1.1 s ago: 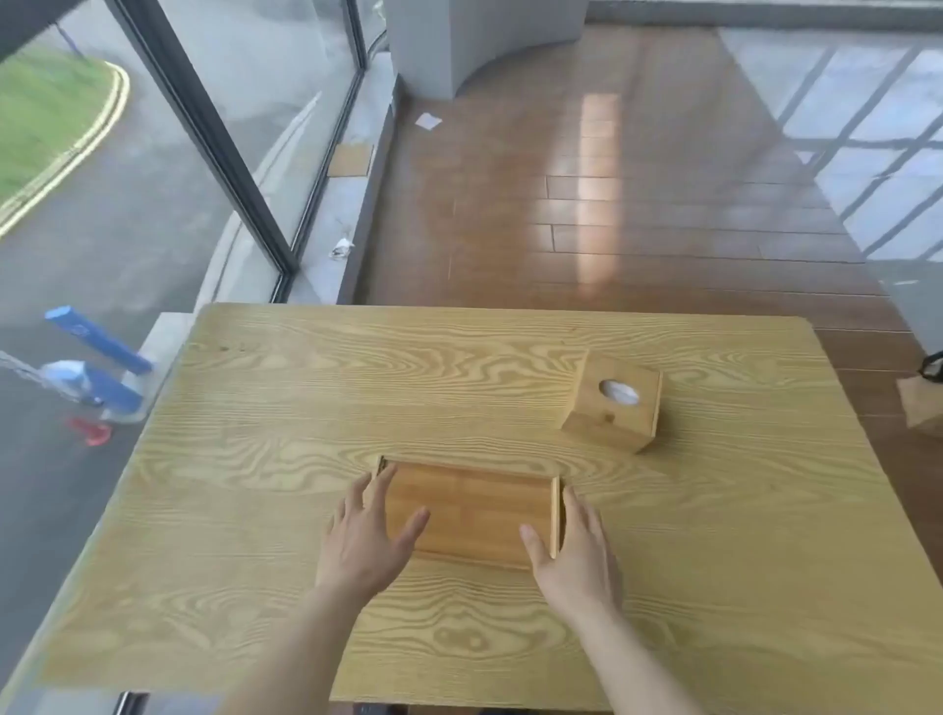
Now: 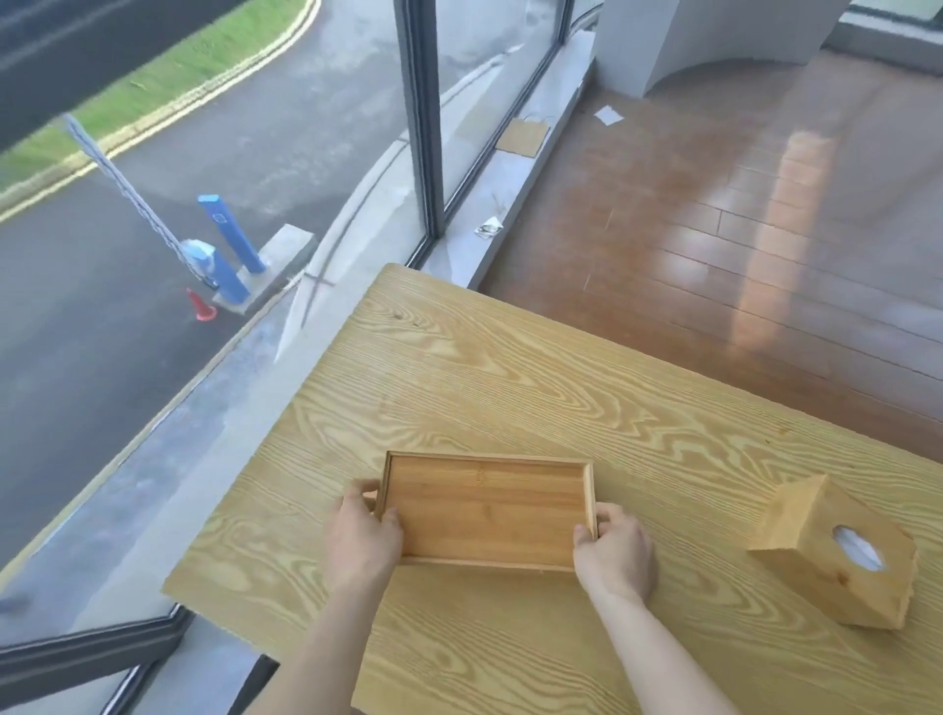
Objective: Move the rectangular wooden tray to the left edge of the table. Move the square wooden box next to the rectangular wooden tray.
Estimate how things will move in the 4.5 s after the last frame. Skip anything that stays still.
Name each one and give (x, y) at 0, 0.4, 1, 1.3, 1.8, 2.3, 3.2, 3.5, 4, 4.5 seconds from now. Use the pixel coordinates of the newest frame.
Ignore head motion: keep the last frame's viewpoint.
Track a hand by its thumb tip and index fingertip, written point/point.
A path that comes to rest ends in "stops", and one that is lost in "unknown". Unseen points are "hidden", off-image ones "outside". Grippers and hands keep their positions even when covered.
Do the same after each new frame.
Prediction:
rectangular wooden tray: (488, 510) (350, 465) (321, 446) (317, 440) (322, 434) (323, 430) (326, 428) (342, 412) stops
left hand: (391, 512)/(381, 488) (262, 533)/(248, 517) (268, 518)/(244, 518) (292, 502)/(240, 496) (320, 500)/(282, 464) (318, 496)/(280, 461) (326, 487)/(288, 454) (397, 453)/(364, 395) (743, 479)/(700, 397) (851, 547)/(798, 477)
right hand: (585, 527)/(587, 515) (430, 414)/(438, 399) (368, 385)/(380, 356) (350, 424)/(365, 363) (361, 427)/(357, 394) (358, 422)/(356, 389) (352, 422)/(369, 376) (414, 411)/(451, 353) (798, 490)/(846, 451) (913, 584)/(934, 590)

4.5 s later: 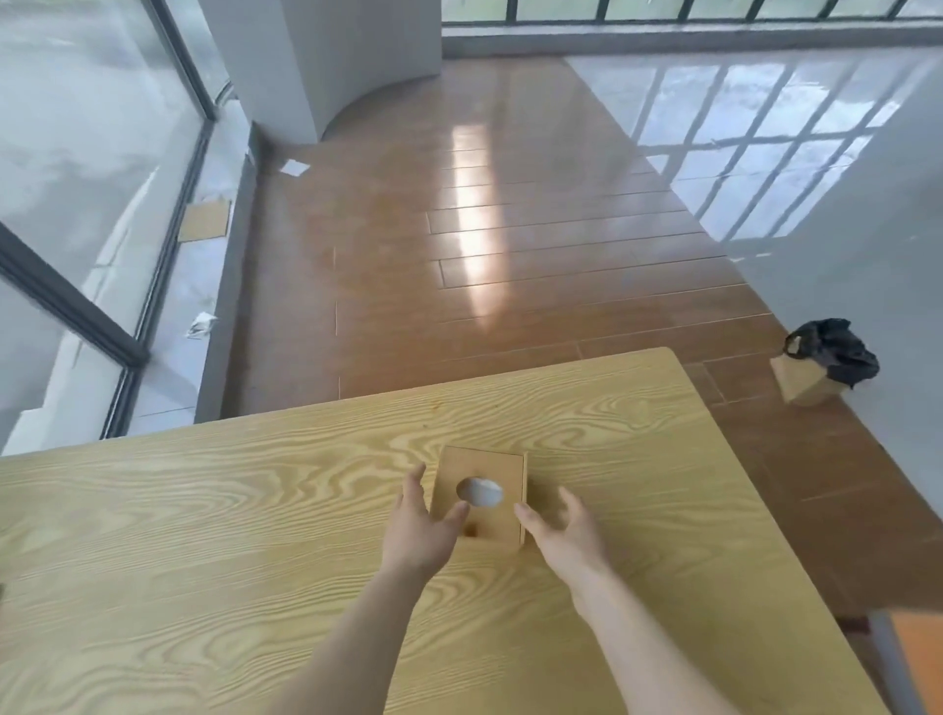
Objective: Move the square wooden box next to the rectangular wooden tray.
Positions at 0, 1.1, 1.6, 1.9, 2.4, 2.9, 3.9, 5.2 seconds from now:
square wooden box with oval hole: (480, 498) (196, 507) outside outside outside outside outside outside
left hand: (465, 502)/(422, 460) (142, 541)/(120, 502) outside outside outside outside outside outside
right hand: (514, 504)/(558, 485) (193, 534)/(242, 506) outside outside outside/(12, 449) outside outside outside/(13, 463)

